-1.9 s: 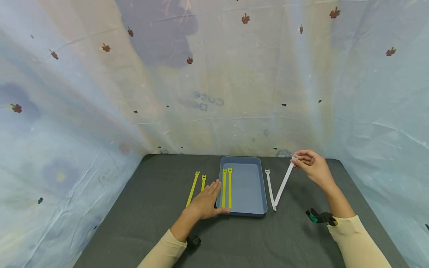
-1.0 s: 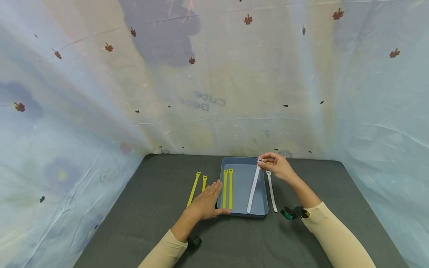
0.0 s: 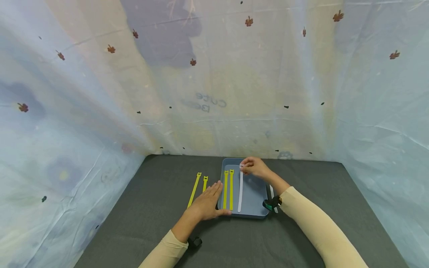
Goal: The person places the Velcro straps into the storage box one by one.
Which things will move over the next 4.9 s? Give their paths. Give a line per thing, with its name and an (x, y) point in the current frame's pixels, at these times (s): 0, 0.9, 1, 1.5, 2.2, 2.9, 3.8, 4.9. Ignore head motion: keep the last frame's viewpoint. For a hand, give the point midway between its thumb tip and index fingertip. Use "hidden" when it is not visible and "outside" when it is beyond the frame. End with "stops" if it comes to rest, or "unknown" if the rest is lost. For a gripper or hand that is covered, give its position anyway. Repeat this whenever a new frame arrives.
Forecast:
right hand: (238, 167) (235, 170) (235, 171) (235, 171) (240, 166) (259, 165) (270, 177) (268, 179)

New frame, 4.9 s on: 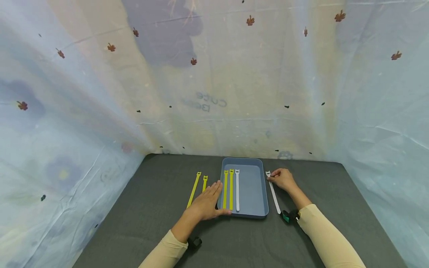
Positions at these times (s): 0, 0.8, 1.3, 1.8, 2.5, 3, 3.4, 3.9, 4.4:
white Velcro strap: (273, 193) (274, 193) (275, 191) (277, 188) (276, 182) (268, 179) (257, 182) (249, 184) (246, 187)
right hand: (268, 179) (269, 179) (272, 175) (273, 172) (274, 164) (267, 161) (256, 165) (247, 167) (244, 172)

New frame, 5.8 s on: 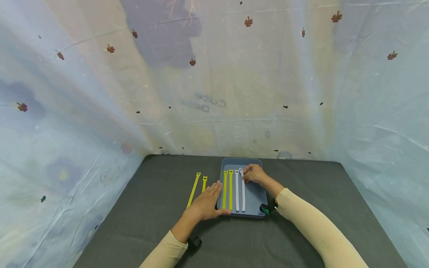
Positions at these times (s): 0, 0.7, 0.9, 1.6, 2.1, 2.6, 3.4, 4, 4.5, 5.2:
right hand: (241, 177) (242, 177) (243, 176) (247, 175) (251, 183) (254, 194) (256, 199) stops

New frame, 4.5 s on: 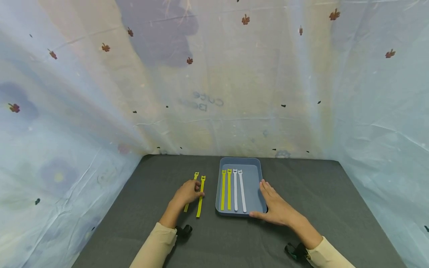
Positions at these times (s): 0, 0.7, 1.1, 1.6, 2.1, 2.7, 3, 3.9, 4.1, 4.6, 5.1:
yellow Velcro strap: (200, 197) (200, 196) (201, 195) (201, 194) (201, 193) (206, 187) (214, 183) (238, 180) (242, 182) (249, 184) (249, 187)
left hand: (199, 190) (199, 191) (199, 192) (199, 193) (200, 192) (205, 183) (213, 179) (235, 175) (240, 178) (246, 181) (246, 186)

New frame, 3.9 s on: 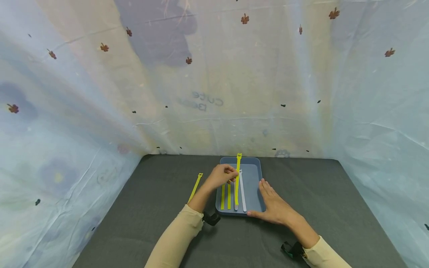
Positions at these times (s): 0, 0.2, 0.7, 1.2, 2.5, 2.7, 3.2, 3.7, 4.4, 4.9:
yellow Velcro strap: (237, 179) (242, 182) (248, 183) (249, 187) stops
left hand: (235, 175) (240, 178) (246, 181) (246, 185) (244, 186) (244, 185) (240, 182) (224, 177) (202, 177) (194, 181)

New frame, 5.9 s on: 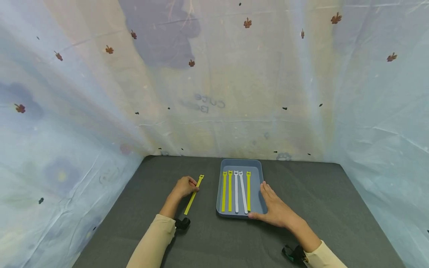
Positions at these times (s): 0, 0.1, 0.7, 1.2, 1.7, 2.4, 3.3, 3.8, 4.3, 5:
yellow Velcro strap: (194, 194) (194, 194) (194, 193) (194, 192) (199, 187) (209, 182) (233, 180) (244, 181) (252, 184) (256, 187)
left hand: (193, 188) (193, 189) (193, 189) (194, 188) (198, 182) (209, 176) (231, 173) (243, 174) (249, 178) (252, 181)

